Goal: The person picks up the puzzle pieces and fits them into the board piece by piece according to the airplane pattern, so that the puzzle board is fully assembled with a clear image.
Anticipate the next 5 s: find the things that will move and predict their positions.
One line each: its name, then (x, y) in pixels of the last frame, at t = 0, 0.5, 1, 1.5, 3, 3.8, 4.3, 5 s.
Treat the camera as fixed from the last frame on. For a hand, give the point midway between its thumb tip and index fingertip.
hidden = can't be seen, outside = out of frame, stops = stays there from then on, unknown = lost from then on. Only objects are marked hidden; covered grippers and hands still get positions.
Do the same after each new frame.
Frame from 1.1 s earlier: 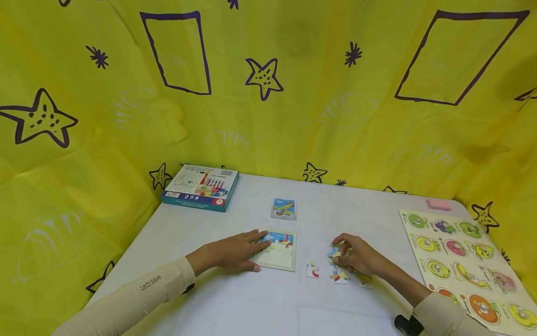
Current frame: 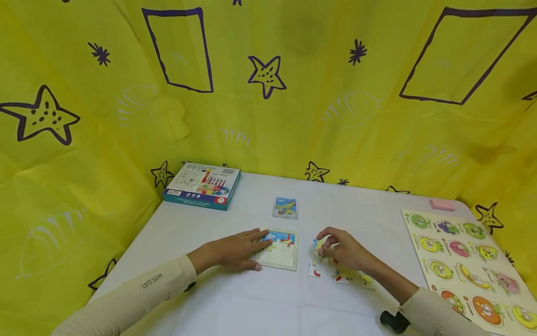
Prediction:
blue and yellow jigsaw piece: (320, 245) (308, 246) (294, 245) (285, 243) (275, 248) (276, 247) hidden hidden
right hand: (321, 248) (310, 247) (299, 247) (290, 243) (284, 249) (286, 247) (303, 250) (338, 246)

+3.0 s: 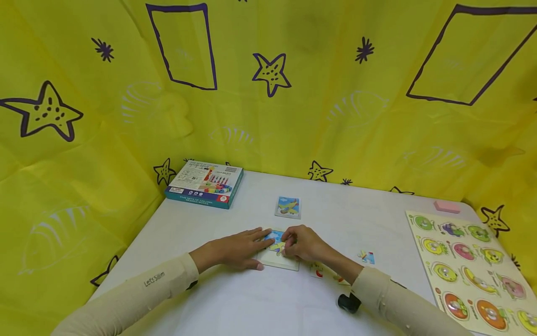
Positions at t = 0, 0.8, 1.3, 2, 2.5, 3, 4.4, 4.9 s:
jigsaw piece with airplane body and sky: (367, 257) (367, 257) (367, 257) hidden hidden (368, 255) (343, 254) (310, 250)
right hand: (287, 249) (289, 247) (305, 250) (341, 247) (358, 248) (372, 257) (348, 260) (316, 256)

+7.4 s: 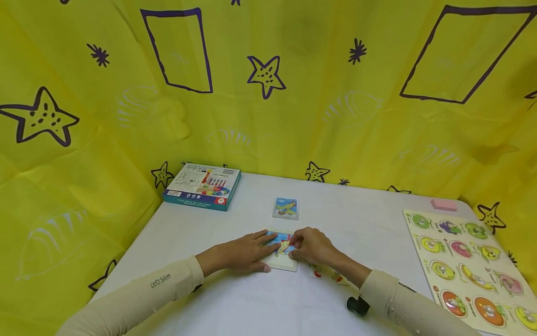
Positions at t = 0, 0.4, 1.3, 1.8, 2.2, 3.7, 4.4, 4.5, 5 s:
white jigsaw piece with red mark: (315, 272) (315, 272) (315, 270) (315, 269) (315, 269) (296, 257) (279, 257) (277, 257) (266, 256)
right hand: (294, 253) (294, 251) (320, 266) (319, 272) (319, 272) (299, 258) (282, 255) (281, 256) (274, 256)

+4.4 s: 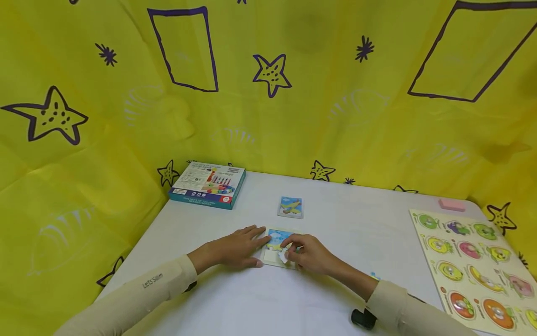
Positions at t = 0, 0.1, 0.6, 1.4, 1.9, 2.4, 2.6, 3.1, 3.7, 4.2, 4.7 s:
white jigsaw piece with red mark: (284, 256) (281, 256) (271, 255) stops
right hand: (287, 254) (286, 255) (279, 255) (277, 258) (276, 258) (278, 255) (288, 255) (327, 259) (348, 273) (351, 277) (354, 278)

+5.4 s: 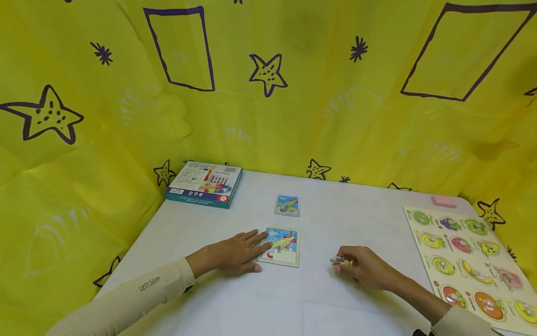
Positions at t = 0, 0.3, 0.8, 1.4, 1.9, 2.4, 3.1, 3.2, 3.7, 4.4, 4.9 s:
jigsaw piece with airplane engine: (340, 260) (330, 256) (308, 252) (289, 251) (279, 249) (279, 253) stops
right hand: (341, 270) (328, 264) (307, 256) (294, 254) (283, 252) (285, 257) (284, 257) (284, 257) (285, 256) (323, 254) (361, 256)

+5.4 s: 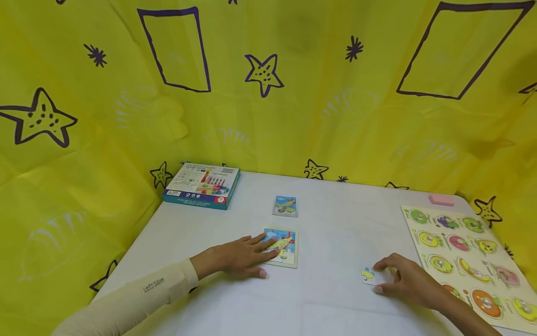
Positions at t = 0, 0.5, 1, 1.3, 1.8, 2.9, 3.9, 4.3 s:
jigsaw piece with yellow wing tip: (368, 275) (368, 275) (366, 274) (367, 274) (368, 275) (334, 268) (308, 257) (297, 254)
right hand: (378, 280) (374, 280) (370, 275) (367, 276) (369, 276) (337, 270) (309, 255) (299, 255)

